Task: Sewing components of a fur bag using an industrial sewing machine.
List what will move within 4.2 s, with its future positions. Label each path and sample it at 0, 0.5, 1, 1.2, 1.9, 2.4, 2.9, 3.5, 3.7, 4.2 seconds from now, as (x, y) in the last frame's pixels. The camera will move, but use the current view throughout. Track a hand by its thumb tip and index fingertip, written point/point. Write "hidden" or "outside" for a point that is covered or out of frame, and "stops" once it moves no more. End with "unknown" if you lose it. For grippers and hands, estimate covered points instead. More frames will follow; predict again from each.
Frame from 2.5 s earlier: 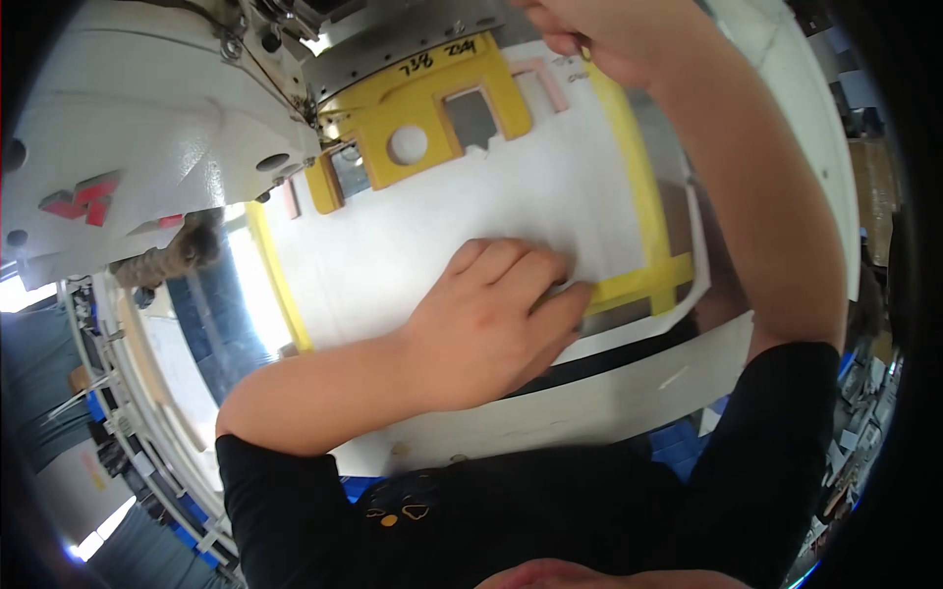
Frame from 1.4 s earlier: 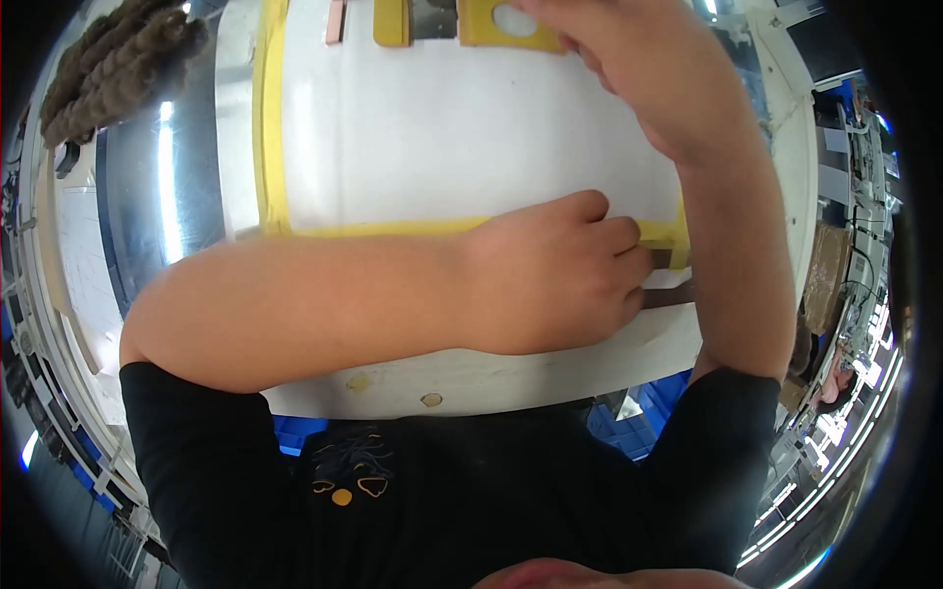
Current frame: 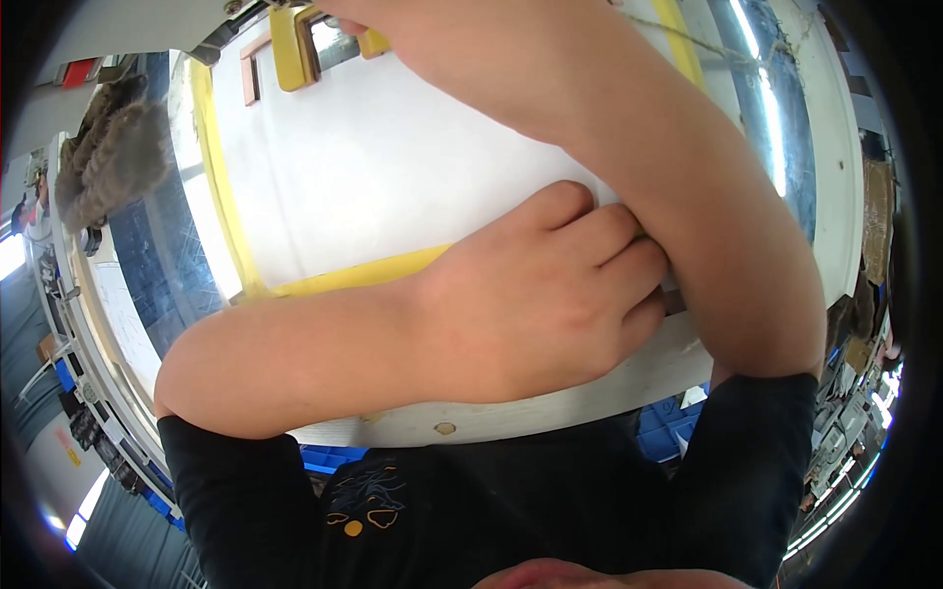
small black thread snips: hidden (344, 15) (312, 22) (336, 4) (341, 20) (355, 77) (374, 148) outside outside hidden
left hand: (602, 311)/(613, 298) (606, 310)/(618, 297) (607, 307)/(626, 287) (600, 315)/(621, 289) (611, 309)/(629, 288) (583, 346)/(603, 310) (344, 190)/(305, 152) (147, 272)/(149, 274) (136, 330)/(138, 337) (180, 460)/(165, 459)
right hand: (390, 21)/(393, 21) (379, 17)/(391, 19) (342, 16)/(408, 68) (378, 0)/(446, 39) outside/(425, 42) (387, 89)/(431, 109) (399, 161)/(457, 173) outside outside outside

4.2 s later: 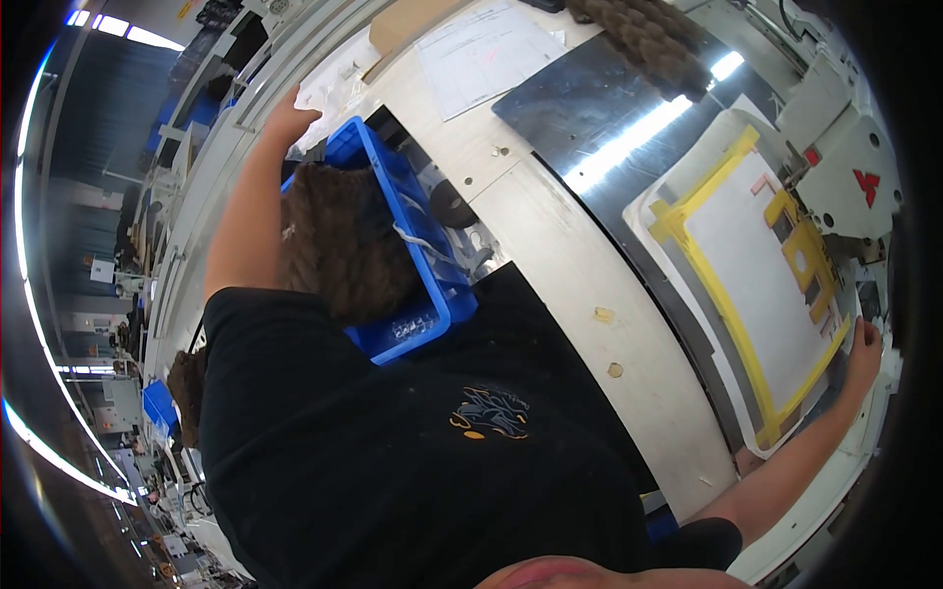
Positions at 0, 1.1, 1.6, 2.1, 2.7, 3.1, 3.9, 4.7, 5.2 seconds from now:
brown fur bag panel with black straps: (342, 243) (326, 248) (331, 245) (329, 247) (317, 251) (278, 202) (644, 257) (671, 362) (665, 359)
left hand: (308, 113)/(297, 95) (310, 179)/(297, 196) (296, 185)/(292, 175) (297, 183)/(289, 184) (273, 207)/(267, 193) (248, 131)/(257, 124) (752, 211)/(745, 187) (730, 280)/(757, 265) (754, 212)/(751, 194)
right hand: (863, 317)/(865, 322) (855, 314)/(857, 317) (853, 315)/(855, 317) (850, 315)/(851, 317) (847, 317)/(848, 318) (850, 316)/(851, 318) (727, 302)/(735, 281) (765, 386)/(777, 347) (807, 335)/(806, 335)

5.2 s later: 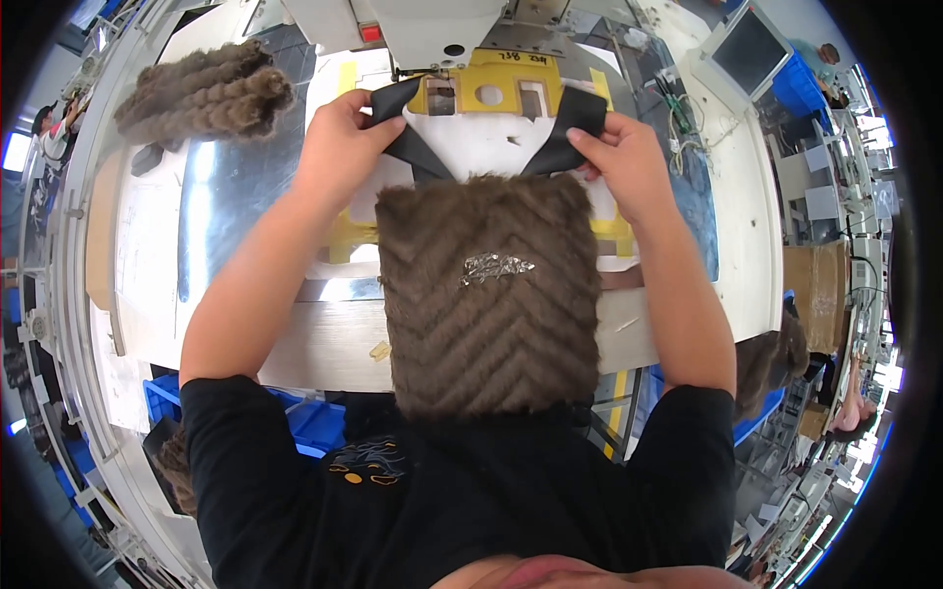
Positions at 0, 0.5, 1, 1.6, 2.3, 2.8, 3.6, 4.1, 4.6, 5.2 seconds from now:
brown fur bag panel with black straps: (491, 287) (488, 251) (484, 241) (503, 250) (505, 239) (498, 232) (490, 219) (489, 196) (496, 193) (492, 189)
left hand: (406, 125)/(394, 111) (387, 75)/(372, 69) (398, 151)/(381, 123) (441, 173)/(429, 136) (435, 170)/(425, 135) (423, 163)/(415, 141) (400, 155)/(395, 130) (396, 128)/(389, 101) (389, 142)/(382, 125) (383, 135)/(385, 113)
right hand: (569, 136)/(570, 135) (576, 91)/(597, 108) (589, 152)/(591, 141) (591, 204)/(595, 184) (571, 66)/(583, 76) (601, 132)/(612, 131) (579, 168)/(580, 144) (572, 134)/(569, 107) (569, 141)/(570, 117) (574, 137)/(567, 115)

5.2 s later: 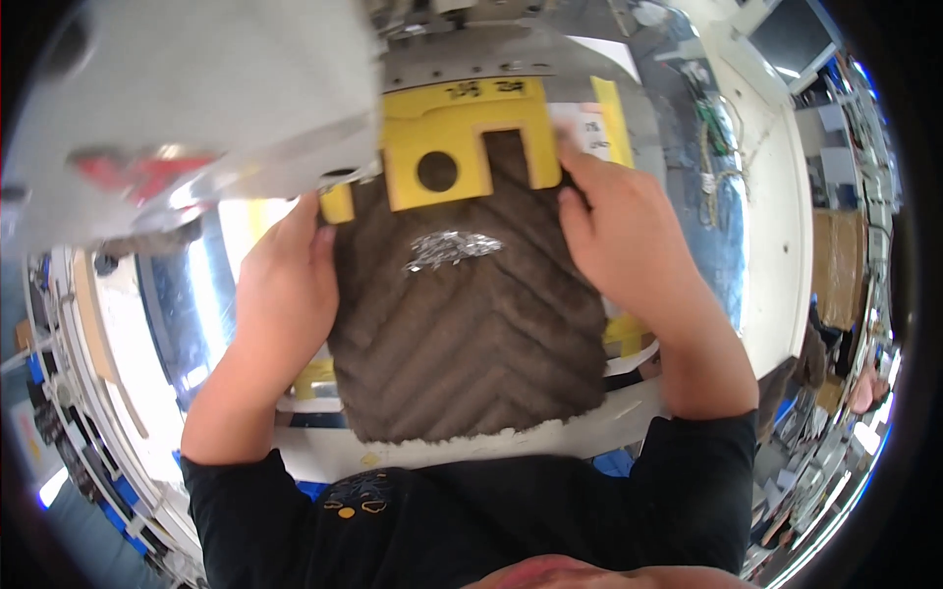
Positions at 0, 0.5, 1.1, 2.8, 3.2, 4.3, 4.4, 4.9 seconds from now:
brown fur bag panel with black straps: (464, 292) (442, 301) (435, 300) (449, 297) (457, 281) (406, 421) stops
stuffed brown fur handle: (134, 235) (134, 235) (134, 235) (134, 235) (125, 249) (504, 310) (504, 310) (393, 499)
left hand: (320, 230)/(316, 198) (346, 219)/(330, 183) (339, 231)/(342, 190) (313, 214)/(308, 182) (160, 258)/(158, 227) (347, 326)/(345, 284) (340, 333)/(335, 286) (331, 564)/(250, 467)
right hand: (574, 195)/(564, 156) (592, 182)/(582, 141) (597, 185)/(582, 138) (583, 175)/(575, 126) (574, 174)/(567, 127) (705, 261)/(701, 249) (716, 252)/(711, 242) (519, 421)/(515, 372)

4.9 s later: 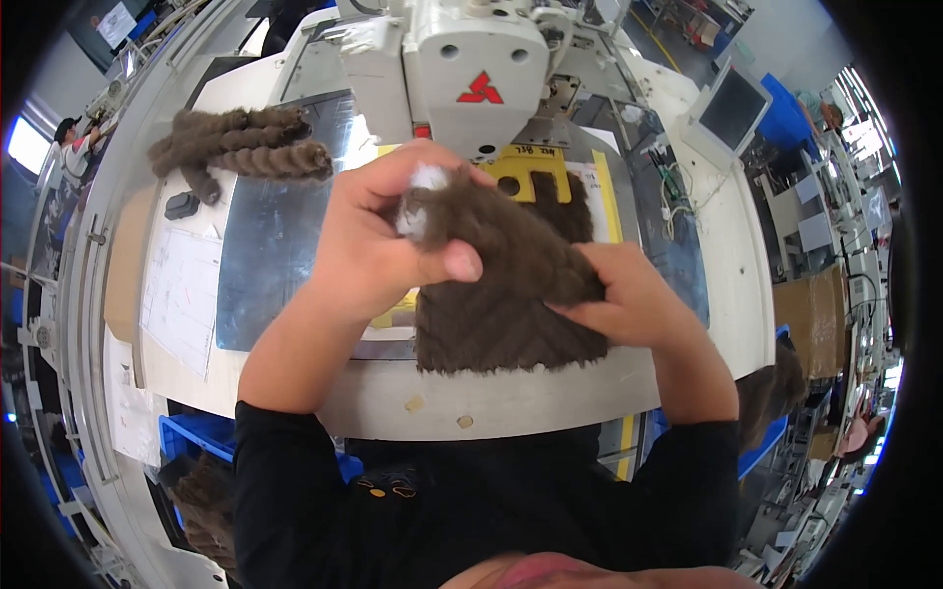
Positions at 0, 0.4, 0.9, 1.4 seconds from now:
stuffed brown fur handle: (519, 243) (520, 254) (414, 254) (446, 296)
left hand: (480, 275)/(471, 186) (418, 190)/(423, 154) (425, 149)/(433, 144) (463, 264)/(463, 229)
right hand: (556, 306)/(551, 277) (559, 330)/(557, 331) (465, 297)/(464, 261) (530, 240)/(528, 215)

